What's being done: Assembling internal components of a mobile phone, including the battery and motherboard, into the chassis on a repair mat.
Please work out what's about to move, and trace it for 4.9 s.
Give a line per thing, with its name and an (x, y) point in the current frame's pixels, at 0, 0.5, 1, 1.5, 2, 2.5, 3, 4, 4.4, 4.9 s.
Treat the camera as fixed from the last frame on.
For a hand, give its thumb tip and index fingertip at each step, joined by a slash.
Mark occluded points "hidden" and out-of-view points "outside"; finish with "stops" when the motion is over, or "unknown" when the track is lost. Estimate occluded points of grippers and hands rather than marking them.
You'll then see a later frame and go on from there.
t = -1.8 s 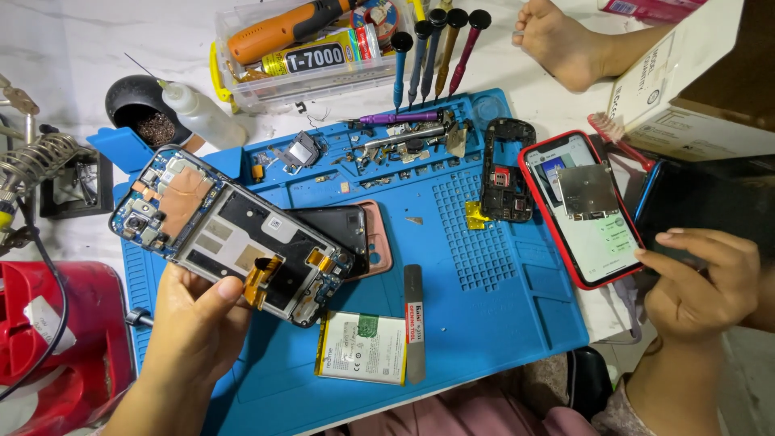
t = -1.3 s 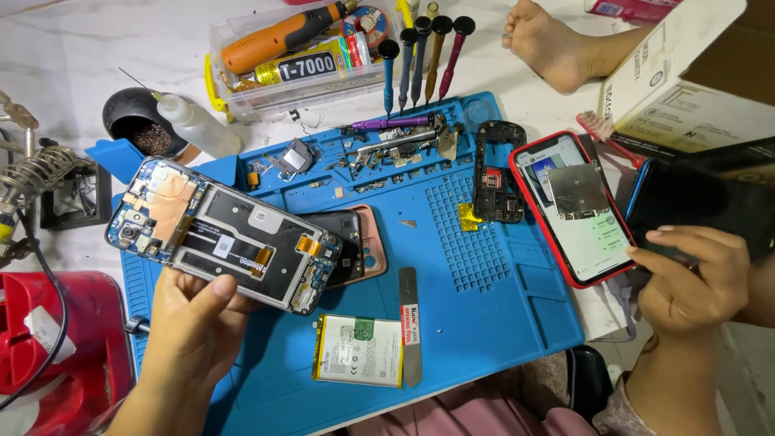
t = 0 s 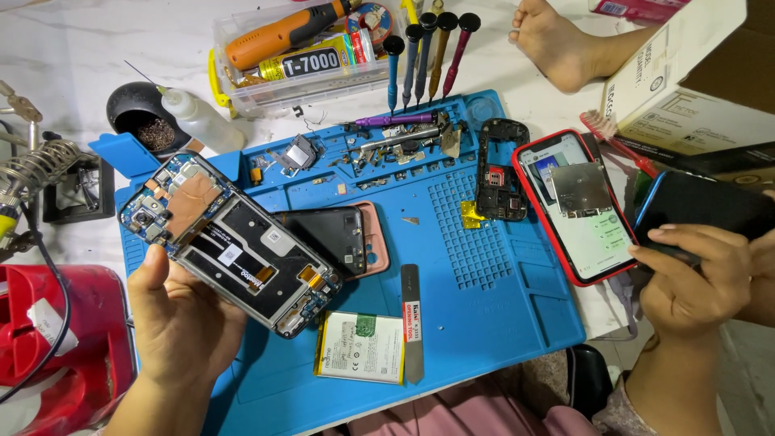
opened phone chassis: (228, 245) (224, 252) (229, 252) (227, 251) (225, 253) (205, 276) (178, 282) (126, 303) (205, 229) (163, 275)
left hand: (148, 255)/(226, 242) (143, 268)/(218, 245) (148, 266)/(222, 251) (148, 264)/(221, 247) (147, 266)/(219, 244) (98, 283)/(196, 229) (73, 301)/(143, 217) (38, 321)/(101, 263) (93, 285)/(192, 193) (60, 293)/(92, 258)

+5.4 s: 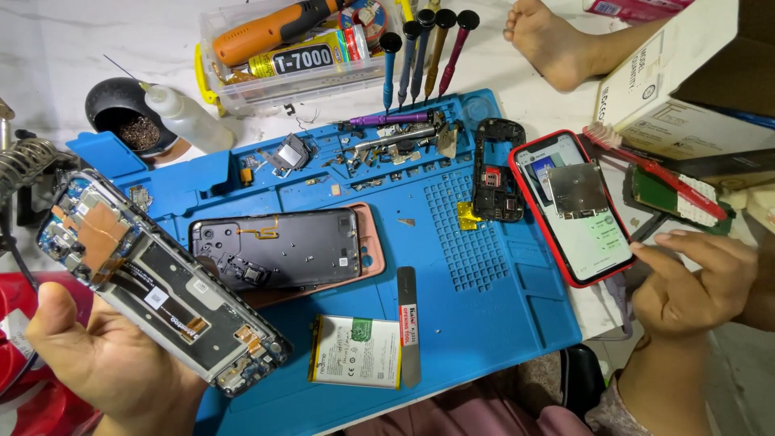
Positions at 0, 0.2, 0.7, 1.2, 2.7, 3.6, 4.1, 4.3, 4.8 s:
opened phone chassis: (162, 282) (164, 279) (202, 278) (198, 294) (212, 286) stops
smartphone in red case: (572, 208) (572, 208) (572, 208) (572, 208) (572, 208) (558, 227) (550, 230) stops
square metal shield plate: (578, 190) (578, 190) (578, 190) (567, 191) (479, 232) stops
left hand: (52, 297)/(99, 304) (58, 289)/(127, 248) (102, 279)/(184, 247) (101, 290)/(183, 263) (121, 281)/(204, 249) (118, 282)/(201, 245) (119, 284)/(204, 244) (120, 282)/(205, 249) (123, 282)/(202, 252)
right hand: (655, 258)/(637, 245) (674, 261)/(648, 246) (632, 226)/(634, 191) (588, 219)/(577, 159) (679, 279)/(663, 246) (623, 268)/(592, 238) (601, 238)/(563, 202) (603, 234)/(566, 200) (552, 275)/(601, 209)

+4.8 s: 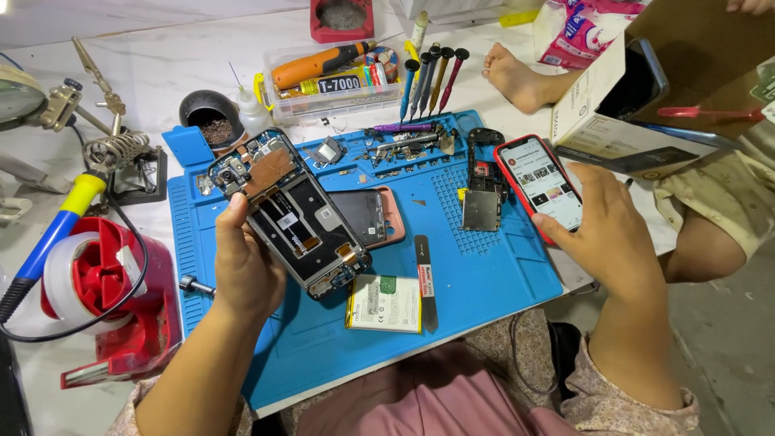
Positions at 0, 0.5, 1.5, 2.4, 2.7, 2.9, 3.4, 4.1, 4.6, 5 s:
opened phone chassis: (289, 214) (287, 212) (288, 211) (295, 214) (296, 213) (298, 212) (300, 215) (320, 251) (317, 269) (317, 258)
smartphone in red case: (540, 189) (541, 186) (551, 184) (585, 178) (598, 184) stops
open white cardboard box: (659, 97) (659, 97) (659, 97) (659, 97) (659, 97) (659, 97) (679, 89) (628, 152) (531, 341) (526, 348)
blue smartphone: (690, 133) (690, 133) (690, 133) (690, 133) (690, 133) (690, 133) (722, 114) (769, 290) outside (569, 398)
black smartphone with grey edge: (638, 80) (638, 80) (638, 80) (638, 80) (638, 80) (638, 80) (665, 51) (649, 189) (488, 374) (475, 380)
left hand: (232, 200)/(282, 191) (228, 201)/(281, 187) (231, 198)/(281, 187) (240, 202)/(291, 190) (245, 201)/(293, 186) (247, 200)/(296, 190) (248, 203)/(296, 192) (305, 219)/(303, 191) (300, 234)/(288, 209) (449, 405)/(424, 345)
right hand: (540, 221)/(570, 165) (613, 218)/(599, 196) (559, 233)/(600, 172) (611, 230)/(618, 147) (663, 170)/(693, 141) (648, 166)/(688, 123) (657, 149)/(696, 133) (603, 213)/(642, 224) (537, 315)/(545, 311) (520, 332)/(520, 330)

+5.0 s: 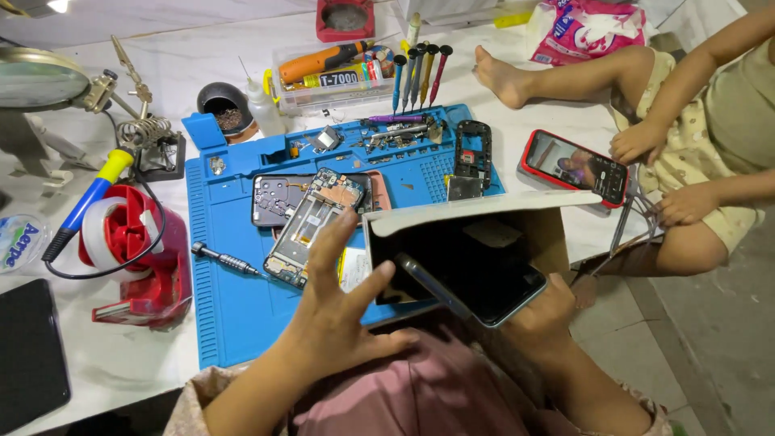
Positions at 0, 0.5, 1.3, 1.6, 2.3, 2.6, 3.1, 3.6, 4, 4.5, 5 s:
open white cardboard box: (470, 254) (488, 218) (503, 194) (491, 190) (494, 183) (497, 184) (524, 164) (479, 206) (469, 219) (482, 220) (417, 240)
blue smartphone: (494, 281) (530, 259) (559, 192) (524, 188) (534, 189) (532, 191) (579, 168) (545, 194) (541, 204) (555, 200) (484, 214)
black smartphone with grey edge: (434, 286) (452, 228) (423, 212) (424, 207) (465, 195) (439, 187) (529, 211) (505, 220) (495, 226) (512, 222) (462, 234)
thin dark metal tweezers: hidden hidden hidden hidden hidden hidden hidden (558, 176) (635, 260) (616, 354) (480, 152)
left hand: (423, 332)/(398, 267) (476, 309)/(475, 277) (446, 278)/(450, 275) (446, 273)/(453, 259) (488, 261)/(484, 248) (472, 246)/(476, 233) (529, 216)/(567, 205) (437, 271)/(424, 213) (417, 286)/(386, 189) (423, 275)/(397, 213) (370, 286)/(335, 226)
right hand: (494, 288)/(494, 285) (503, 285)/(527, 288) (543, 233)/(565, 234) (514, 225)/(519, 233) (527, 227)/(545, 234) (523, 225)/(542, 234) (549, 208)/(577, 200) (560, 239)/(631, 182) (658, 276)/(636, 260) (572, 356)/(558, 344) (497, 166)/(493, 153)

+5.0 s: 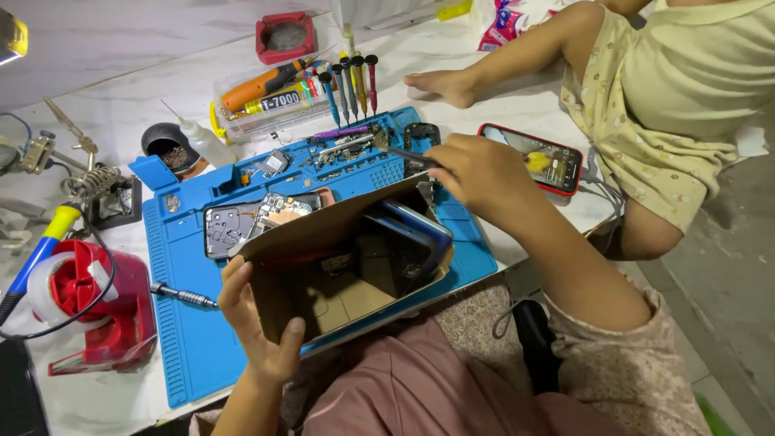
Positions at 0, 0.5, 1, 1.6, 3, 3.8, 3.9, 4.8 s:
open white cardboard box: (345, 266) (354, 259) (352, 264) (356, 268) (380, 233) outside (477, 3) (378, 24)
blue smartphone: (418, 228) (427, 225) (423, 227) (427, 228) (476, 196) outside outside outside
black smartphone with grey edge: (400, 251) (407, 245) (405, 250) (410, 254) (452, 224) outside outside (418, 1)
thin dark metal tweezers: (417, 159) (363, 180) stops
left hand: (299, 322)/(251, 266) (339, 335)/(325, 307) (337, 333)/(280, 278) (343, 335)/(267, 275) (348, 330)/(248, 244) (227, 225)/(144, 172) (226, 217)/(144, 163) (213, 200)/(175, 148)
right hand: (436, 171)/(431, 157) (443, 82)/(425, 66) (509, 69)/(495, 60) (551, 77)/(523, 62) (457, 300)/(447, 272) (521, 51)/outside (514, 55)/outside (366, 85)/(352, 77)

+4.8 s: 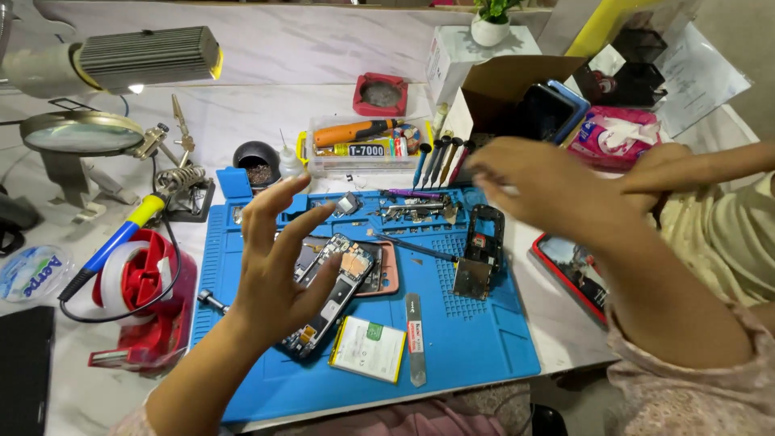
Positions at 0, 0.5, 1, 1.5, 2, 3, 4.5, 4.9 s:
opened phone chassis: (329, 294) (329, 294) (329, 294) (329, 294) (334, 296) (335, 303) (353, 276) (350, 274)
white battery with yellow edges: (368, 349) (368, 349) (368, 349) (368, 349) (374, 358) (348, 373) (365, 277) (379, 266)
left hand: (339, 255)/(334, 207) (300, 242)/(314, 221) (308, 245)/(323, 226) (316, 250)/(328, 240) (311, 258)/(312, 238) (330, 281)/(336, 256) (320, 248)/(335, 229) (317, 245)/(334, 227)
right hand: (485, 183)/(474, 172) (369, 163)/(364, 160) (376, 177)/(363, 174) (379, 254)/(361, 250) (340, 360)/(350, 320) (332, 367)/(315, 336) (363, 261)/(365, 255) (379, 251)/(380, 245)

